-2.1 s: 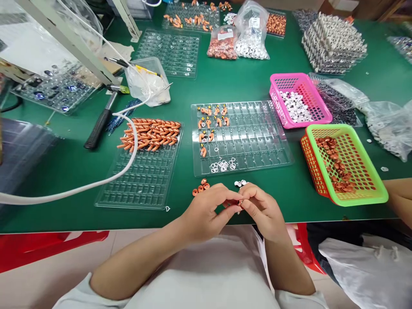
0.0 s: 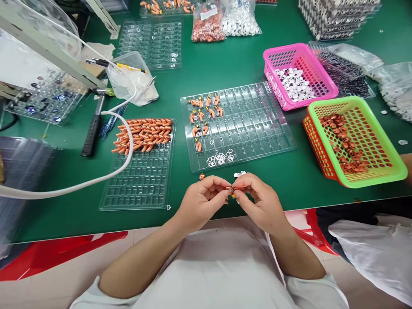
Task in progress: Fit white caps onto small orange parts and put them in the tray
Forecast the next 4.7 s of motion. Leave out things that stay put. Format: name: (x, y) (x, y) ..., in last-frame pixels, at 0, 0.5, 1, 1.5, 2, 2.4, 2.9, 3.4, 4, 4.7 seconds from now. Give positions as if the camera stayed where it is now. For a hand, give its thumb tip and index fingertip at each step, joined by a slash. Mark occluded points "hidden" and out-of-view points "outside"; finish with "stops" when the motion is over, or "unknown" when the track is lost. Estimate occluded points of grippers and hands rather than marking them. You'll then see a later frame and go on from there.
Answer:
small orange earbud part: (232, 191) (235, 190) (235, 189) (234, 191) (237, 192) (238, 193) (233, 193) (239, 193) (239, 197) (236, 198)
left hand: (231, 192)/(232, 189) (228, 196)/(231, 193) (227, 194)/(231, 192) (225, 194)/(230, 193) (232, 197)/(239, 192) (232, 196)/(237, 193) (226, 198)/(233, 196) (235, 194)/(236, 190) (232, 194)/(234, 197) (233, 193)/(234, 194)
right hand: (238, 192)/(235, 191) (236, 194)/(233, 188) (238, 192)/(233, 187) (236, 194)/(231, 193) (238, 194)/(236, 192) (237, 196)/(240, 199) (233, 194)/(234, 199) (240, 194)/(238, 193) stops

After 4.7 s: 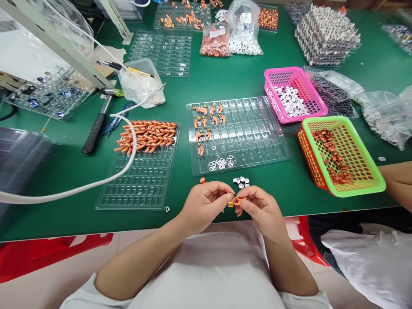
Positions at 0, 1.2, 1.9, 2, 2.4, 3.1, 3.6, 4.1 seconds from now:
small orange earbud part: (236, 202) (234, 208) (231, 194) (231, 194) (231, 194) (234, 200) (232, 201) (228, 201)
left hand: (233, 196)/(235, 198) (235, 210)/(233, 201) (237, 198)/(232, 192) (237, 199)/(232, 193) (237, 201)/(233, 194) (234, 194)/(237, 197) (237, 192)/(236, 195) (237, 189)/(233, 186)
right hand: (241, 201)/(239, 198) (237, 202)/(237, 198) (246, 195)/(240, 190) (242, 199)/(240, 195) (240, 196)/(238, 196) (246, 199)/(239, 193) (238, 203)/(239, 203) (237, 207)/(228, 206)

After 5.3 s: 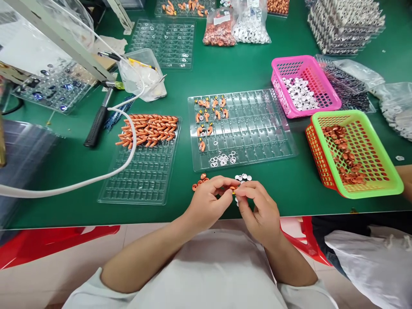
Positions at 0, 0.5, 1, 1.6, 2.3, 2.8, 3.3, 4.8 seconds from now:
small orange earbud part: (233, 189) (236, 187) (236, 185) (238, 188) (238, 192) (239, 202) (237, 199) (237, 198)
left hand: (233, 190)/(242, 186) (234, 189)/(239, 183) (233, 190)/(242, 183) (238, 191)/(242, 185) (237, 193)/(244, 190) (240, 201)/(244, 193) (240, 199)/(243, 192) (235, 200)/(242, 193)
right hand: (241, 197)/(235, 195) (244, 192)/(240, 191) (243, 190)/(238, 190) (242, 193)/(240, 186) (241, 196)/(240, 192) (243, 200)/(241, 199) stops

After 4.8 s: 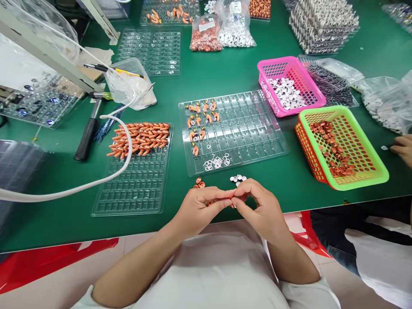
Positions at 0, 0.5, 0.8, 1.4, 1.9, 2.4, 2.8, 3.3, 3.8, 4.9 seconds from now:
small orange earbud part: (232, 200) (232, 203) (230, 200) (227, 201) (229, 197) (231, 197) (231, 199) (229, 195) (231, 198) (229, 188)
left hand: (231, 201)/(237, 194) (231, 202)/(239, 196) (229, 199)/(236, 192) (224, 199)/(232, 196) (228, 198)/(233, 193) (227, 199)/(235, 194) (225, 200)/(233, 200) (223, 195)/(231, 195) (224, 198)/(231, 197) (229, 185)/(231, 184)
right hand: (236, 199)/(236, 201) (236, 199)/(235, 203) (235, 198)/(232, 202) (233, 198)/(233, 192) (232, 198)/(225, 197) (234, 199)/(228, 197) (234, 201)/(229, 201) (232, 197)/(225, 195) (234, 199)/(228, 197) (235, 196)/(230, 193)

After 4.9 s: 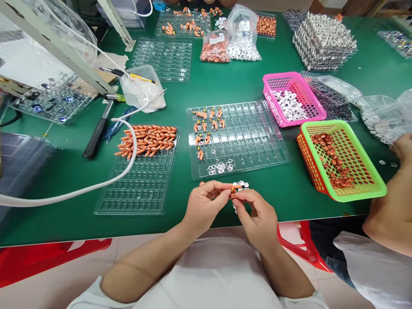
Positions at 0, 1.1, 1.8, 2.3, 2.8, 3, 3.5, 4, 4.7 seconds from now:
small orange earbud part: (232, 193) (236, 191) (235, 198) (236, 200) (237, 206) (236, 207) (235, 206) (233, 205) (230, 203)
left hand: (233, 190)/(234, 189) (232, 197)/(239, 192) (232, 201)/(238, 200) (232, 203)/(240, 203) (231, 205)/(239, 208) (229, 205)/(238, 208) (227, 205)/(236, 206) (223, 204)/(234, 208) (228, 203)/(230, 204)

